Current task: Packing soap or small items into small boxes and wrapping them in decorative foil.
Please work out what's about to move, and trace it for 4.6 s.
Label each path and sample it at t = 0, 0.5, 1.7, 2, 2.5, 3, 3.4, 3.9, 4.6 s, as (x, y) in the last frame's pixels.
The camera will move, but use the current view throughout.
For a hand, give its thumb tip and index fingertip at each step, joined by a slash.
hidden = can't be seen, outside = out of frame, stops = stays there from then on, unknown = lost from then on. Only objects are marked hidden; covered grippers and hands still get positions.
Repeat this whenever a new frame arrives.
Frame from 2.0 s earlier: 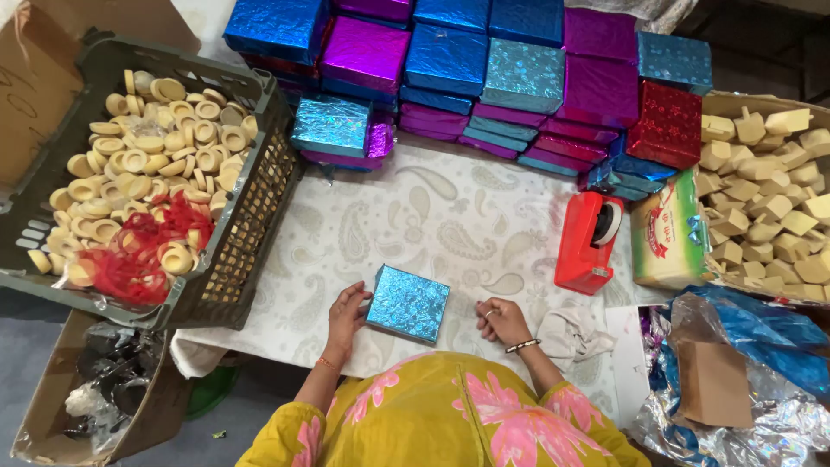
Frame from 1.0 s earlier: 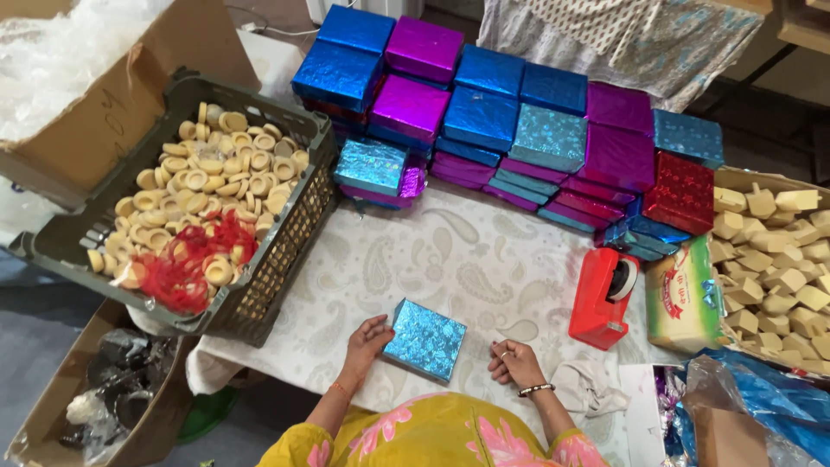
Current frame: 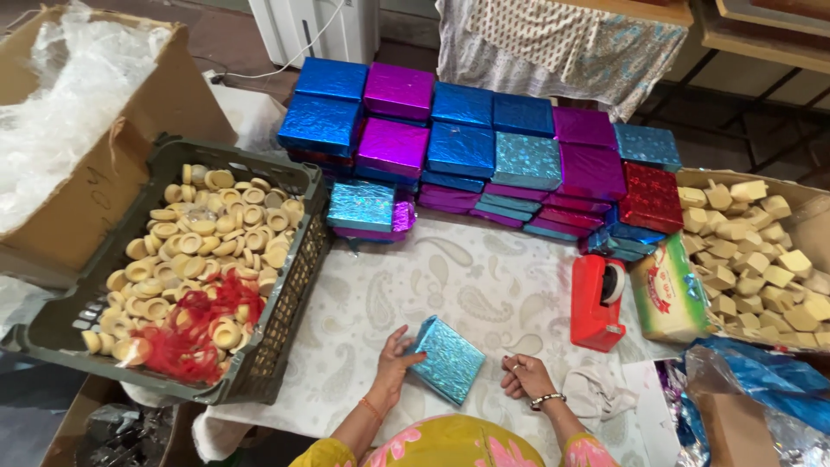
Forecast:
light blue foil-wrapped box: (446, 359) (438, 343) (410, 297) (411, 303) (411, 303) (411, 299) (406, 300) (426, 309) (477, 321)
left hand: (423, 358)/(407, 326) (412, 343)/(402, 318) (388, 294)/(382, 279) (404, 261)/(400, 240) (420, 256)/(394, 227) (409, 270)/(400, 254) (391, 300)/(374, 293) (409, 312)/(396, 298) (459, 337)/(451, 308)

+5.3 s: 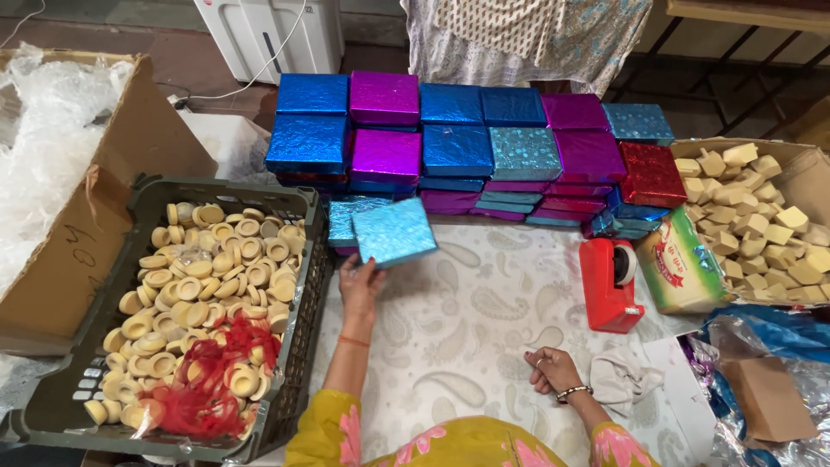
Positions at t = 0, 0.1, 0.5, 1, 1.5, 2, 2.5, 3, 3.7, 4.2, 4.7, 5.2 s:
light blue foil-wrapped box: (393, 232) (377, 227) (372, 221) (372, 217) (364, 211) (371, 217) stops
left hand: (372, 263)/(358, 255) (363, 255)/(349, 250) (355, 252)/(352, 254) (382, 236)/(390, 243) (363, 231)/(377, 239) (441, 342)/(435, 329) (444, 348)/(439, 328) (444, 348)/(438, 328) (450, 350)/(445, 332) (451, 350)/(445, 332) (499, 360)/(490, 332) (550, 376)/(547, 348)
right hand: (528, 354)/(530, 364) (528, 354)/(531, 365) (527, 353)/(530, 364) (528, 353)/(531, 365) (528, 353)/(530, 364) (529, 355)/(534, 367) (529, 354)/(533, 368) outside/(455, 458) (522, 430)/(522, 410) outside/(512, 458) outside outside

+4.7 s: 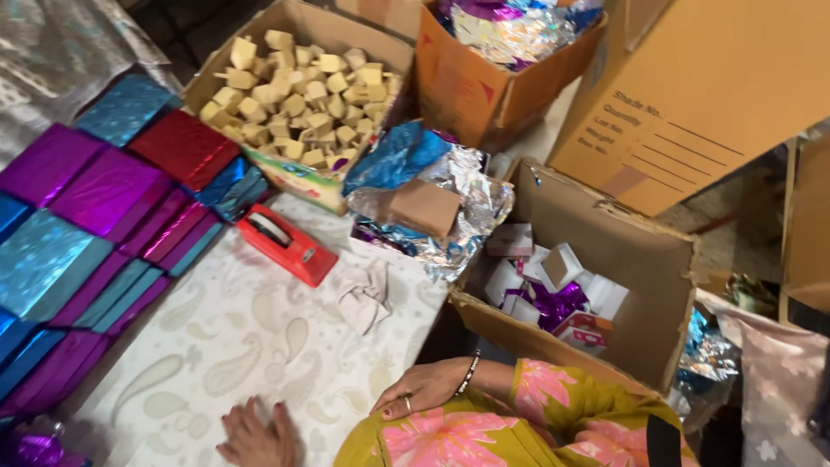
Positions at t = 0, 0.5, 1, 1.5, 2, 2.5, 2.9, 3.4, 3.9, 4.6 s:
white cardboard box base: hidden hidden hidden hidden hidden hidden (516, 266) (380, 306) hidden hidden
left hand: (278, 405)/(247, 400) (319, 365)/(295, 352) (404, 358)/(423, 352) (396, 349)/(400, 343) (382, 355)/(354, 326) (377, 363)/(348, 335) (375, 368)/(345, 339) (292, 413)/(272, 400) (235, 466)/(222, 454) (258, 426)/(244, 418)
right hand: (389, 419)/(375, 417) (415, 379)/(395, 377) (537, 278)/(539, 279) (506, 334)/(510, 334) (462, 318)/(464, 310) (492, 312)/(488, 300) (543, 253)/(539, 241) (409, 285)/(397, 252) (336, 371)/(315, 363) (329, 389)/(314, 362)

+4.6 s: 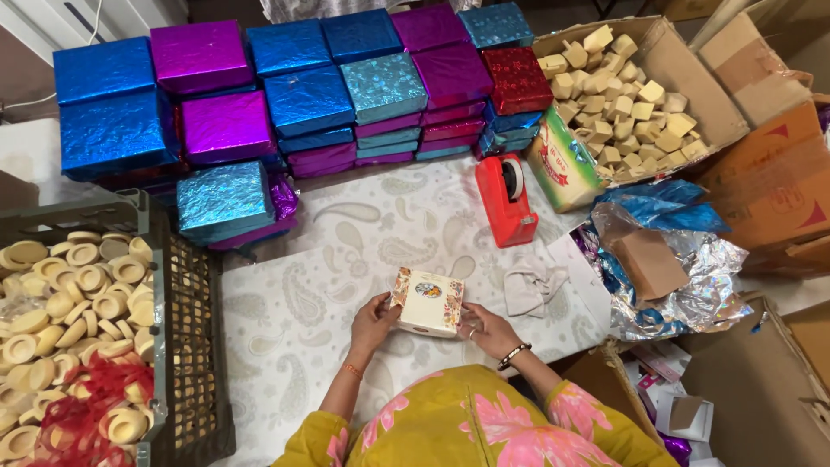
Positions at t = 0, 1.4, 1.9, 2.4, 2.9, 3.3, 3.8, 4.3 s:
white cardboard box base: hidden (419, 305) (415, 297) (414, 294) (442, 267) (431, 281) (431, 281) (421, 281)
cream floral box lid: (428, 302) (383, 272) (322, 287) (321, 283) (318, 281) (321, 288) stops
white wiping cloth: (533, 289) (533, 289) (533, 289) (533, 289) (533, 289) (533, 289) (529, 292) (443, 265)
left hand: (397, 308)/(387, 294) (348, 289)/(354, 285) (299, 308)/(267, 307) (341, 304)/(312, 281) (341, 309)/(324, 286) (336, 308)/(319, 288) (405, 313)/(397, 285) (415, 326)/(405, 294)
right hand: (461, 331)/(462, 304) (469, 315)/(464, 306) (449, 323)/(450, 297) (449, 316)/(450, 314) (477, 282)/(470, 296) (469, 315)/(465, 292) (519, 306)/(514, 297) (423, 308)/(415, 290)

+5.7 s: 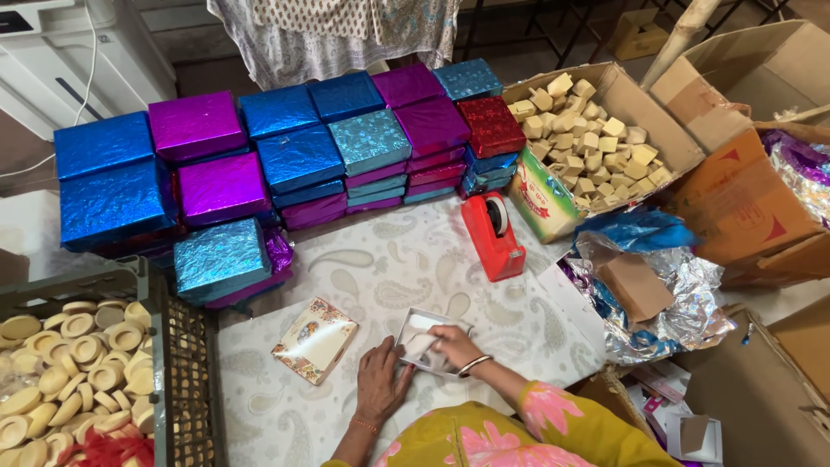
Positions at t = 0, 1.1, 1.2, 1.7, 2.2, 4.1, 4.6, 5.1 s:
white cardboard box base: (431, 342) (459, 348) stops
white wiping cloth: (424, 344) (544, 311) stops
left hand: (410, 366)/(400, 345) (406, 361)/(387, 333) (402, 359)/(384, 333) (492, 406)/(513, 400) (511, 386)/(525, 381) unknown
right hand: (435, 347)/(427, 341) (496, 358)/(496, 322) (497, 359)/(497, 324) (500, 358)/(498, 329) (513, 332)/(506, 310) (516, 128)/(518, 111) (535, 167)/(529, 145) (543, 188)/(545, 178)

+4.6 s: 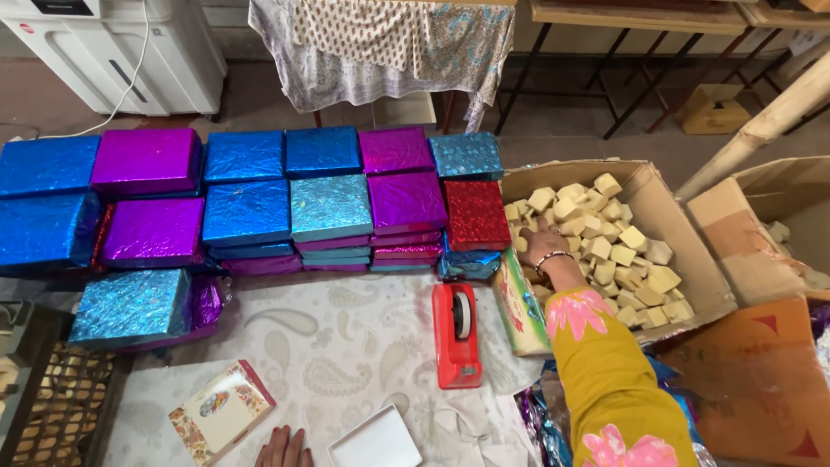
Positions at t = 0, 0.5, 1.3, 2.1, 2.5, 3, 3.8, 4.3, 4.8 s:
white cardboard box base: (377, 444) (377, 444) (377, 444) (377, 444) (377, 444) (377, 444) (382, 443) (341, 432) (334, 434)
handful of wooden spinning tops: hidden hidden hidden hidden (546, 247) (390, 437) (362, 454) (316, 436) (311, 444)
left hand: (306, 447)/(299, 428) (303, 454)/(294, 435) (303, 451)/(297, 432) (305, 455)/(298, 434) (308, 454)/(300, 435) (308, 453)/(300, 434) outside/(307, 450) (289, 439)/(287, 412) (297, 443)/(295, 407)
right hand: (519, 255)/(520, 228) (523, 281)/(533, 266) (532, 287)/(528, 238) (530, 265)/(529, 234) (517, 258)/(566, 223) outside/(373, 411) (402, 444)/(403, 413) (363, 458)/(370, 428) (340, 451)/(328, 422)

